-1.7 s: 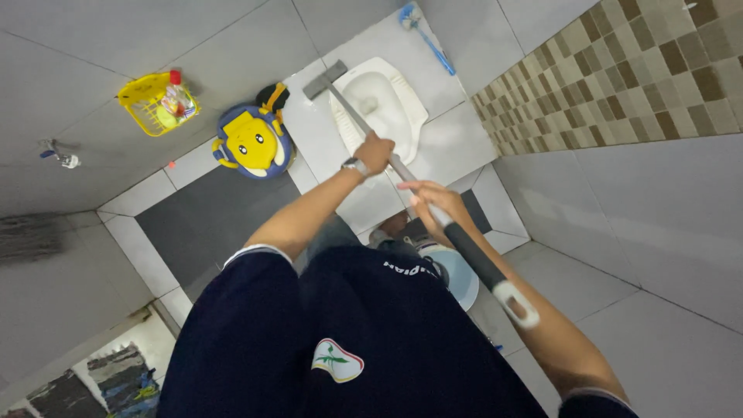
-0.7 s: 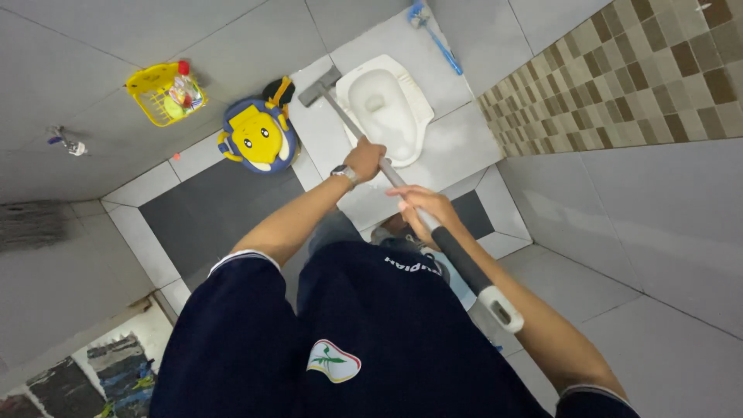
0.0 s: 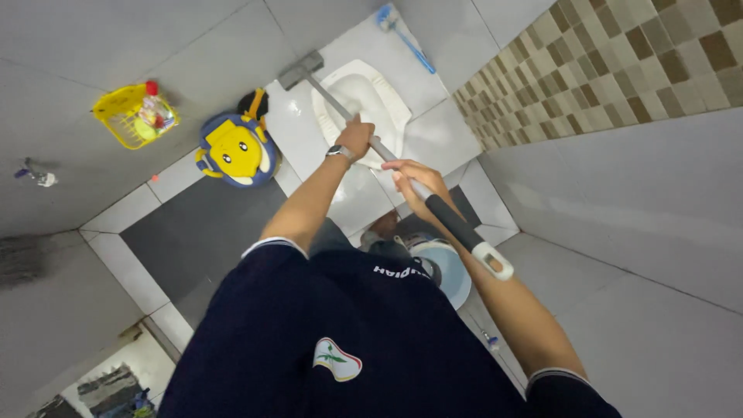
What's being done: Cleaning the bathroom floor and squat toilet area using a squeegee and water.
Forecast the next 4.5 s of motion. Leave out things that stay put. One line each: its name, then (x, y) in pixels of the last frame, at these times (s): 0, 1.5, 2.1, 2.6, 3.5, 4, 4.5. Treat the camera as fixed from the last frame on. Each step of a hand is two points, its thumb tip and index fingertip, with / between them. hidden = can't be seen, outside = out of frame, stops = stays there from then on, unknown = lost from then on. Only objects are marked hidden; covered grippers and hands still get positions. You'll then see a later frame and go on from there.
long-handled grey floor squeegee: (383, 152) (439, 144) (454, 130) (460, 143) (484, 152) (499, 171) (482, 163)
left hand: (382, 139)/(375, 137) (432, 130)/(428, 125) (443, 116)/(439, 114) (449, 133)/(445, 127) (470, 140)/(467, 135) (477, 156)/(478, 152) (472, 146)/(467, 144)
right hand: (398, 176)/(397, 185) (454, 164)/(450, 172) (473, 150)/(465, 147) (477, 165)/(469, 160) (513, 171)/(503, 182) (535, 190)/(522, 202) (500, 192)/(500, 210)

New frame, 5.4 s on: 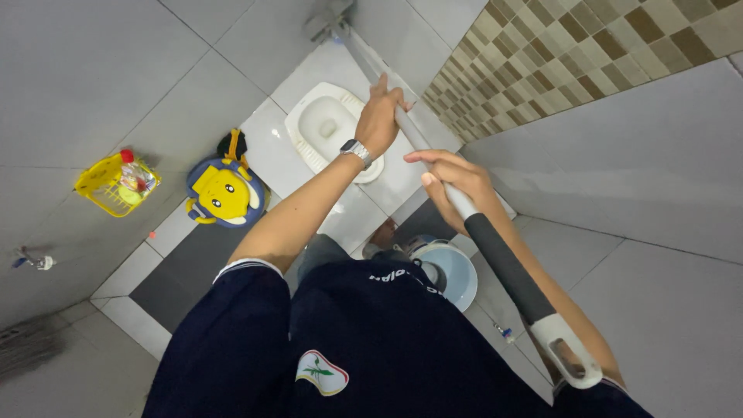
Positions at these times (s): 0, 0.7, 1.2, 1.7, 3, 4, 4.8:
long-handled grey floor squeegee: (418, 142) (430, 158) (436, 152) (437, 158) (430, 150) (432, 153) (449, 101)
left hand: (403, 111)/(401, 108) (399, 130)/(411, 120) (401, 118)/(412, 99) (405, 128)/(415, 117) (402, 124)/(408, 115) (406, 127)/(409, 117) (420, 92)/(423, 83)
right hand: (424, 174)/(442, 189) (437, 198)/(453, 212) (441, 194)/(461, 210) (443, 191)/(459, 206) (440, 172)/(448, 183) (448, 181)/(457, 190) (470, 125)/(476, 137)

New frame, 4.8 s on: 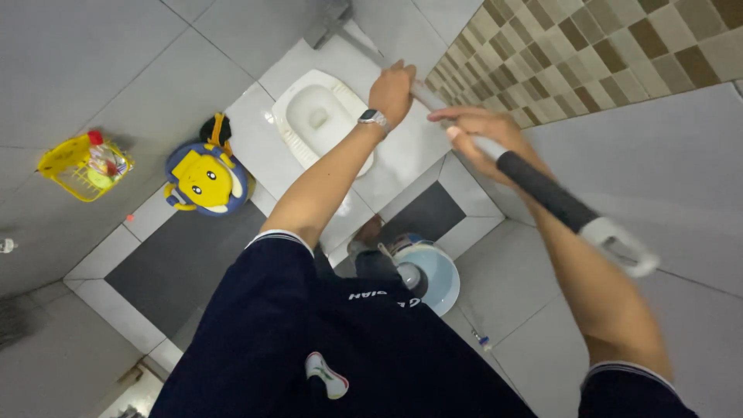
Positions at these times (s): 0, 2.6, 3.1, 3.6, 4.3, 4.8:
long-handled grey floor squeegee: (433, 102) hidden hidden (415, 90) (461, 233) (441, 275)
blue toilet brush: hidden outside outside (337, 1) stops
left hand: (407, 89)/(410, 80) (350, 12)/(353, 12) (340, 6)/outside (435, 143)/(464, 120) (446, 215)/(453, 213) (434, 251)/(437, 255)

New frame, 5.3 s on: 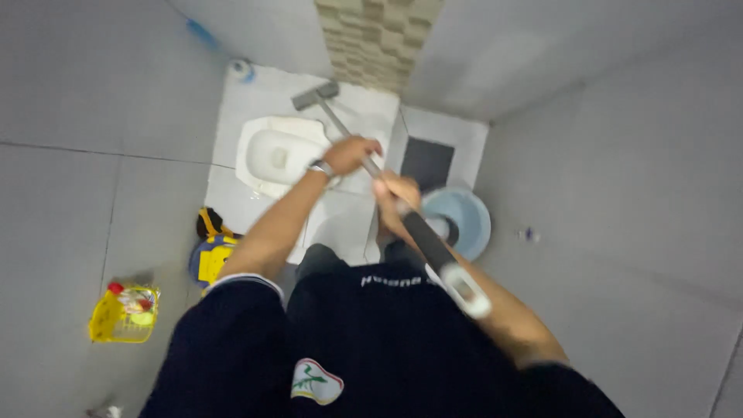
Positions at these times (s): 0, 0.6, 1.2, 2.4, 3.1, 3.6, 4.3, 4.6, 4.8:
long-handled grey floor squeegee: (375, 172) (288, 220) (333, 217) (349, 228) (342, 242) (369, 245) (362, 251) (358, 250) (344, 246)
grey water dipper: (440, 230) (440, 230) (440, 230) (440, 230) (447, 224) (446, 218) (440, 219) (432, 194) (414, 166)
left hand: (369, 159)/(379, 156) (321, 195)/(332, 188) (315, 231)/(311, 223) (336, 275)/(335, 273) (354, 242)/(344, 247) (387, 229)/(381, 225) (384, 229)/(375, 227) (375, 233)/(367, 235) (363, 231)/(353, 234)
right hand: (376, 186)/(385, 200) (461, 259)/(468, 254) (523, 235)/(530, 226) (412, 225)/(399, 227) (446, 230)/(438, 233) (438, 233)/(441, 231) (435, 231)/(431, 240) (426, 211)/(426, 219) (410, 180)/(409, 186)

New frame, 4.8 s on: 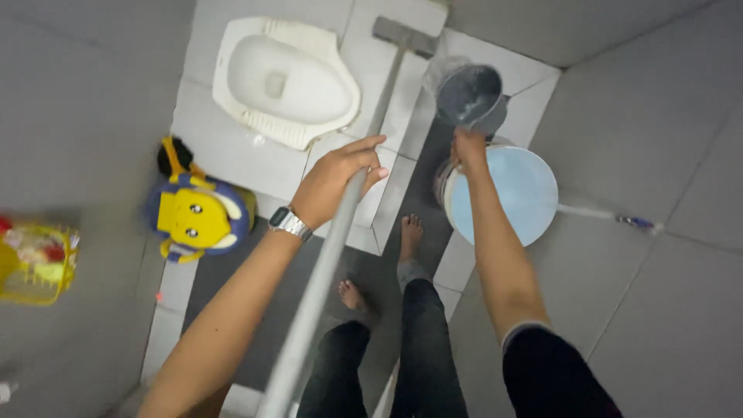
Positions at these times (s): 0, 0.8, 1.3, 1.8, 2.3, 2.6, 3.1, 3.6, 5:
long-handled grey floor squeegee: (348, 200) (352, 172) (355, 186) (353, 188) (333, 207) (327, 210) (330, 206) (308, 213) (300, 242)
grey water dipper: (470, 98) outside (511, 197) (490, 177) (479, 103) (457, 39) outside (523, 179) (362, 128)
left hand: (388, 176)/(368, 179) (384, 147)/(373, 149) (384, 153)/(374, 155) (382, 152)/(377, 152) (359, 173)/(354, 171) (350, 174)/(347, 172) (344, 168)/(347, 170) (340, 152)/(351, 150) (317, 214)/(310, 190)
right hand: (457, 123)/(455, 132) (477, 67)/(499, 42) (483, 215)/(489, 219) (477, 201)/(472, 213) (456, 133)/(458, 143) (439, 72)/(441, 80) (400, 28)/(404, 9) (487, 205)/(503, 200) (365, 174)/(367, 171)

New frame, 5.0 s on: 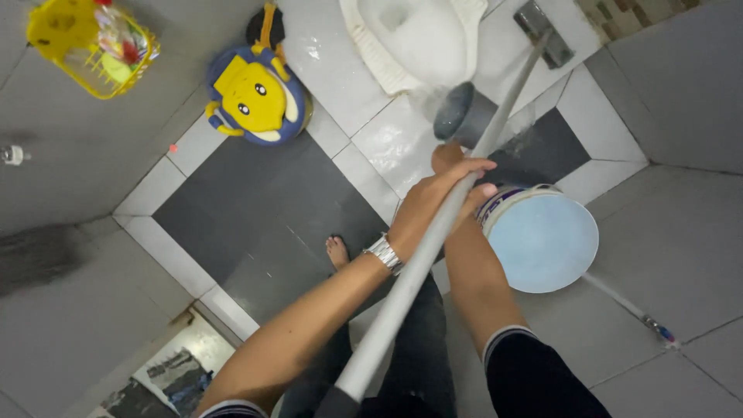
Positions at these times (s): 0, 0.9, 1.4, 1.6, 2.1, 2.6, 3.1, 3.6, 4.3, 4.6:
long-handled grey floor squeegee: (450, 207) (438, 202) (485, 190) (484, 186) (552, 150) (574, 136) (493, 183) (588, 227) (480, 365) (468, 242)
grey water dipper: (467, 115) (529, 251) (578, 231) (613, 214) (628, 229) (550, 252) (551, 261) stops
tap with blue handle: (661, 331) (661, 331) (661, 331) (661, 331) (661, 331) (661, 331) (662, 332) (736, 385) hidden hidden
left hand: (493, 193)/(489, 167) (505, 192)/(507, 166) (536, 186)/(536, 166) (533, 182)/(530, 163) (546, 171)/(545, 152) (559, 157)/(555, 138) (560, 170)/(556, 146) (616, 222)/(620, 178) outside outside
right hand: (447, 159)/(451, 158) (496, 256)/(506, 256) (546, 244)/(539, 249) (569, 224)/(567, 227) (567, 245)/(582, 245) (549, 276)/(558, 277) (650, 325)/(649, 334) (664, 277)/(674, 261) (465, 238)/(494, 234) (502, 154)/(487, 148)

